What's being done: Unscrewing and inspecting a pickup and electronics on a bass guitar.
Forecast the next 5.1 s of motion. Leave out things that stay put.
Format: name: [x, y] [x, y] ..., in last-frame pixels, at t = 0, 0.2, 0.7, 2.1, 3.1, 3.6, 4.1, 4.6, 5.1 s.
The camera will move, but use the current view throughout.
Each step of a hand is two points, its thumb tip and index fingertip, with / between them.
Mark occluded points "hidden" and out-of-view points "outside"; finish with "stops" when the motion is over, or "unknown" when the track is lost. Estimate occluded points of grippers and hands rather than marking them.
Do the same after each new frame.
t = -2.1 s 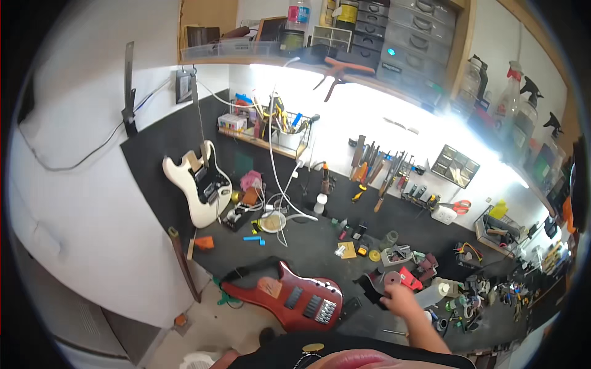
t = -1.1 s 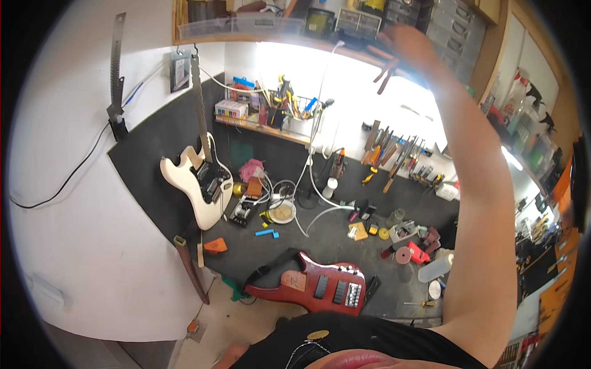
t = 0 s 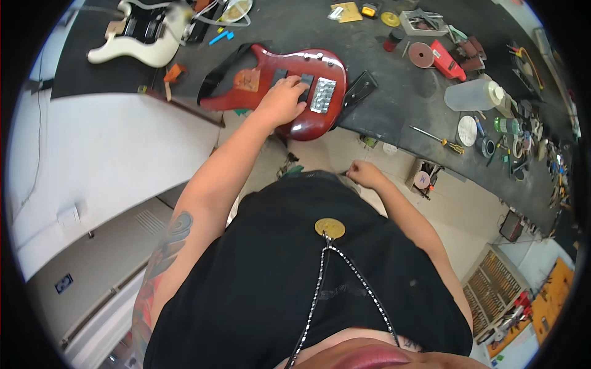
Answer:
left hand: [301, 102]/[305, 85] [299, 94]/[305, 76] [266, 115]/[274, 107] [244, 152]/[245, 149] [189, 169]/[192, 171] [217, 156]/[220, 153] [233, 177]/[229, 180] [245, 167]/[239, 167] [240, 168]/[235, 167]
right hand: [348, 172]/[352, 171] [346, 175]/[348, 175] [299, 178]/[302, 177] [316, 200]/[323, 199] [324, 262]/[322, 254] [337, 205]/[329, 206] [313, 220]/[314, 224] [274, 204]/[278, 199] [274, 199]/[278, 196]

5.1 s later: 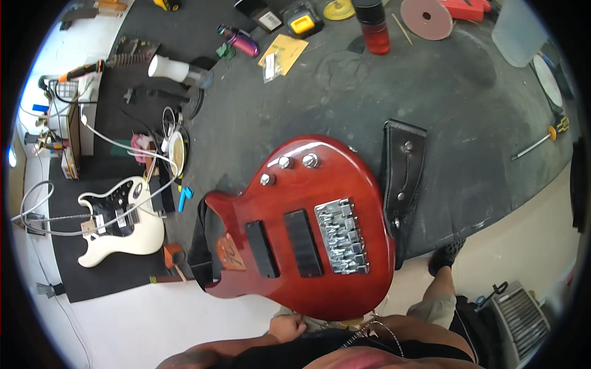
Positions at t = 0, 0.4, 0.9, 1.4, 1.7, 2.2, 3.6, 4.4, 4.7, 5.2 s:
red bass guitar body with strap: [291, 242] [291, 242] [291, 242] [291, 242] [291, 242] [291, 242] [296, 224] [313, 183] [307, 190] [306, 196]
yellow and black screwdriver: [549, 136] [549, 136] [549, 136] [549, 136] [542, 110] hidden [134, 219] [158, 251] [132, 196] [202, 113]
left hand: [303, 323]/[298, 323] [310, 321]/[304, 321] [329, 259]/[322, 245] [328, 255]/[323, 256] [338, 268]/[333, 260] [269, 345]/[274, 330] [198, 254]/[205, 250] [193, 269]/[192, 259] [173, 208]/[182, 199] [230, 132]/[238, 125]
right hand: [366, 320]/[370, 311] [366, 311]/[370, 305] [381, 258]/[383, 251] [440, 240]/[439, 230] [551, 97]/[554, 98] unknown

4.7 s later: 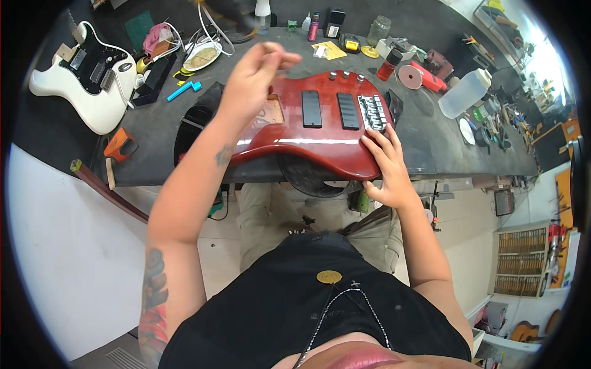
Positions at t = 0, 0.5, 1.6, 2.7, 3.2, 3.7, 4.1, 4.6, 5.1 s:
yellow and black screwdriver: [240, 24] [299, 38] [306, 32] [312, 47] [312, 47] [313, 44] [315, 49] [319, 50] [313, 48]
left hand: [275, 52]/[283, 54] [310, 57]/[311, 58] [313, 62]/[316, 66] [318, 73]/[313, 77] [322, 76]/[313, 77] [318, 68]/[320, 70] [318, 69]/[319, 73] [320, 73]/[319, 77] [322, 76]/[317, 80]
right hand: [370, 180]/[366, 140] [373, 183]/[366, 138] outside outside [315, 7]/outside [327, 4]/outside outside outside outside

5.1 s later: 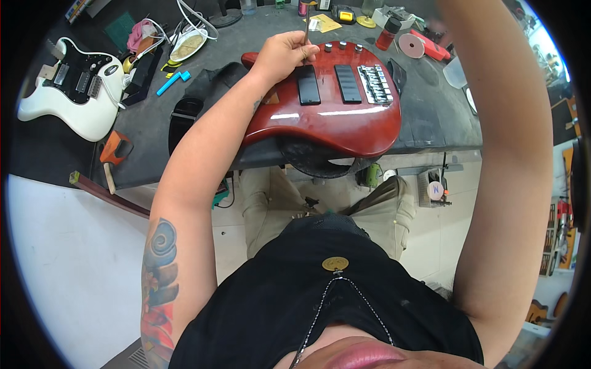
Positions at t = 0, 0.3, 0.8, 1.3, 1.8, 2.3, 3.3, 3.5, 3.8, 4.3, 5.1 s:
yellow and black screwdriver: [307, 18] [309, 20] [318, 14] [313, 14] [305, 14] [308, 12] outside stops
small pickup screw: hidden hidden hidden hidden hidden hidden hidden hidden hidden [311, 62] [304, 36]
left hand: [321, 48]/[315, 53] [320, 48]/[315, 51] [317, 42]/[319, 47] [320, 47]/[314, 50] [314, 43]/[314, 43] [315, 40]/[314, 35] [283, 17]/[280, 24] [277, 17]/[277, 25] stops
right hand: outside outside outside outside outside outside [309, 60]/[310, 53] [311, 61]/[316, 56] [309, 62]/[312, 57] [314, 63]/[312, 57] [307, 56]/[313, 52]

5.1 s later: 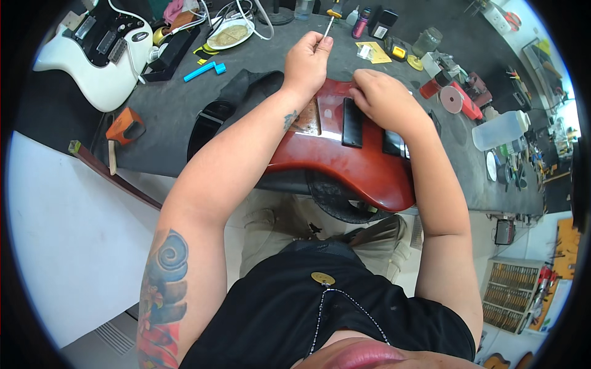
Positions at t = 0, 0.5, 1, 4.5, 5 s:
yellow and black screwdriver: [333, 16] [312, 10] [358, 57] [372, 87] [370, 104]
small pickup screw: [354, 62] [351, 47] hidden hidden hidden
left hand: [331, 38]/[331, 47] [318, 40]/[322, 35] [365, 100]/[364, 96] [371, 112]/[372, 116] [371, 121]/[372, 124]
right hand: [356, 89]/[363, 86] [351, 45]/[355, 41] [423, 15]/[415, 15] unknown

